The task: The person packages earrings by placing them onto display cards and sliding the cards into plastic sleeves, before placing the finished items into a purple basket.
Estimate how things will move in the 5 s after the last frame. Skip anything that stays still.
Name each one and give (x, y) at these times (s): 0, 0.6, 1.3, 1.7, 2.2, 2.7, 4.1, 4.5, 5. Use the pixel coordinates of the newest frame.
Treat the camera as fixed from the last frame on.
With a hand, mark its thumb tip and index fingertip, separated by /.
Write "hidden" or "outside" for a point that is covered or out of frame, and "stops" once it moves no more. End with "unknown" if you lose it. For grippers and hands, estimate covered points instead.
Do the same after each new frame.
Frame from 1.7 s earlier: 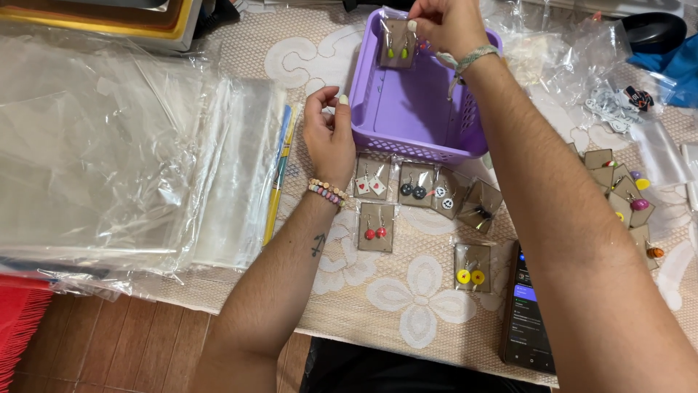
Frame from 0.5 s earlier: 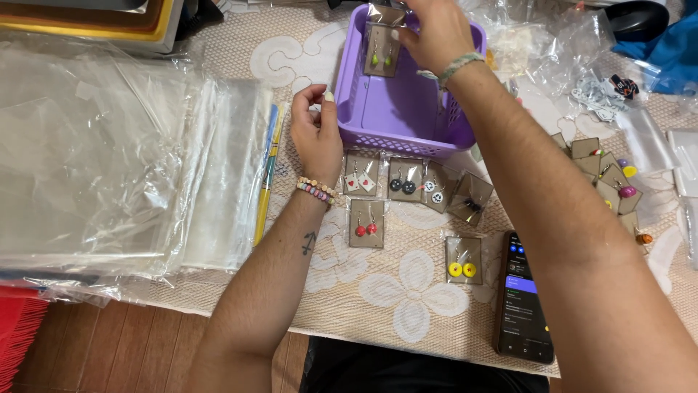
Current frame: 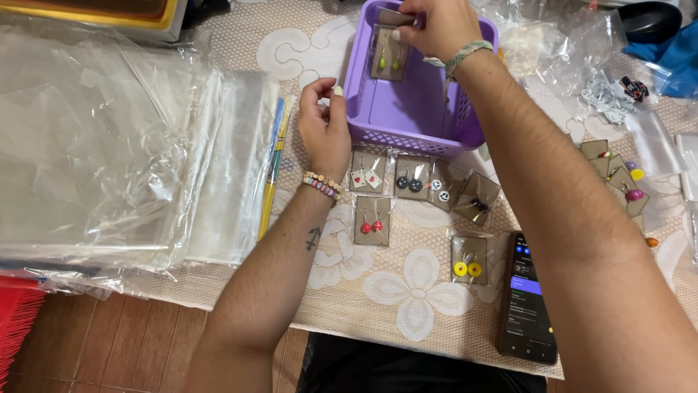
red earrings packet: (372, 221) (372, 221) (372, 221) (374, 219) (374, 256) (405, 62) (396, 75) stops
black button earrings packet: (412, 178) (412, 178) (412, 178) (412, 178) (412, 178) (412, 178) (412, 204) (425, 166) (382, 103)
sleeved brown earring card: (395, 19) (393, 26) (399, 34) stops
right hand: (404, 32)/(400, 19) (394, 42)/(401, 30) (419, 38)/(417, 31) (367, 239)/(378, 192) (387, 228)/(378, 222) (435, 36)/(417, 41) (414, 212)/(413, 177) (424, 159)/(415, 156) (382, 83)/(380, 79)

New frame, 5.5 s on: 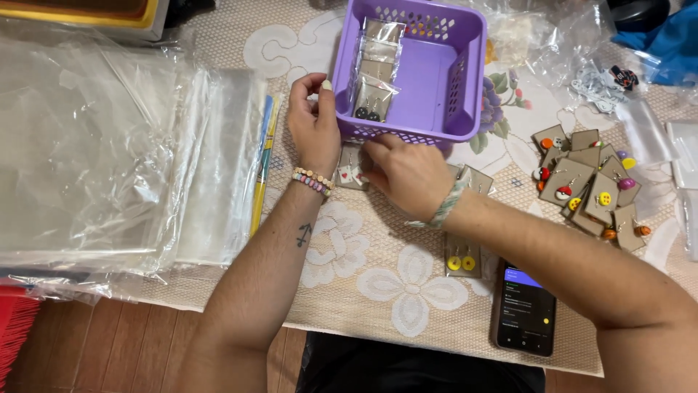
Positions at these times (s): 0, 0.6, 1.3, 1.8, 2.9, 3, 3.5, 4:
heart playing-card earrings packet: (353, 168) (372, 165) (374, 103) (368, 101) stops
dark bead earrings packet: (476, 182) (476, 182) (476, 182) (476, 182) (465, 34) (435, 28) (414, 47) (412, 54)
right hand: (363, 175)/(365, 152) (391, 149)/(377, 146) (388, 100)/(384, 99) (392, 91)/(393, 70) (488, 19)/(477, 14) (461, 4)/(445, 1) (428, 31)/(424, 24) (407, 64)/(409, 43)

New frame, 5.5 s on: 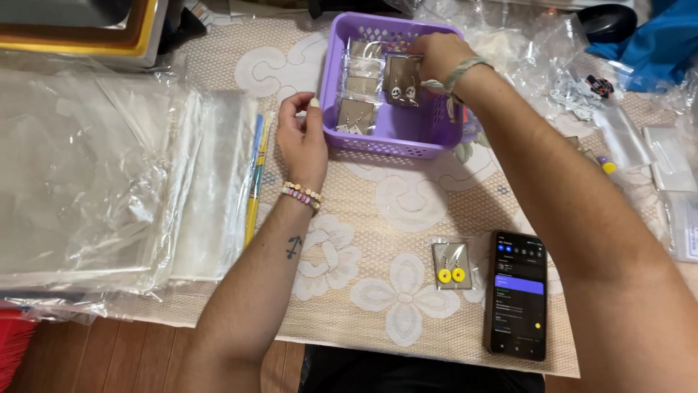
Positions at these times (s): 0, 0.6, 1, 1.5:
white face earrings packet: (402, 80) (405, 100) (405, 100) hidden
yellow button earrings packet: (452, 265) (452, 265) (450, 267) (402, 93)
right hand: (428, 66)/(409, 57) (443, 206)/(437, 179) (460, 275)/(453, 238) (415, 81)/(413, 71)

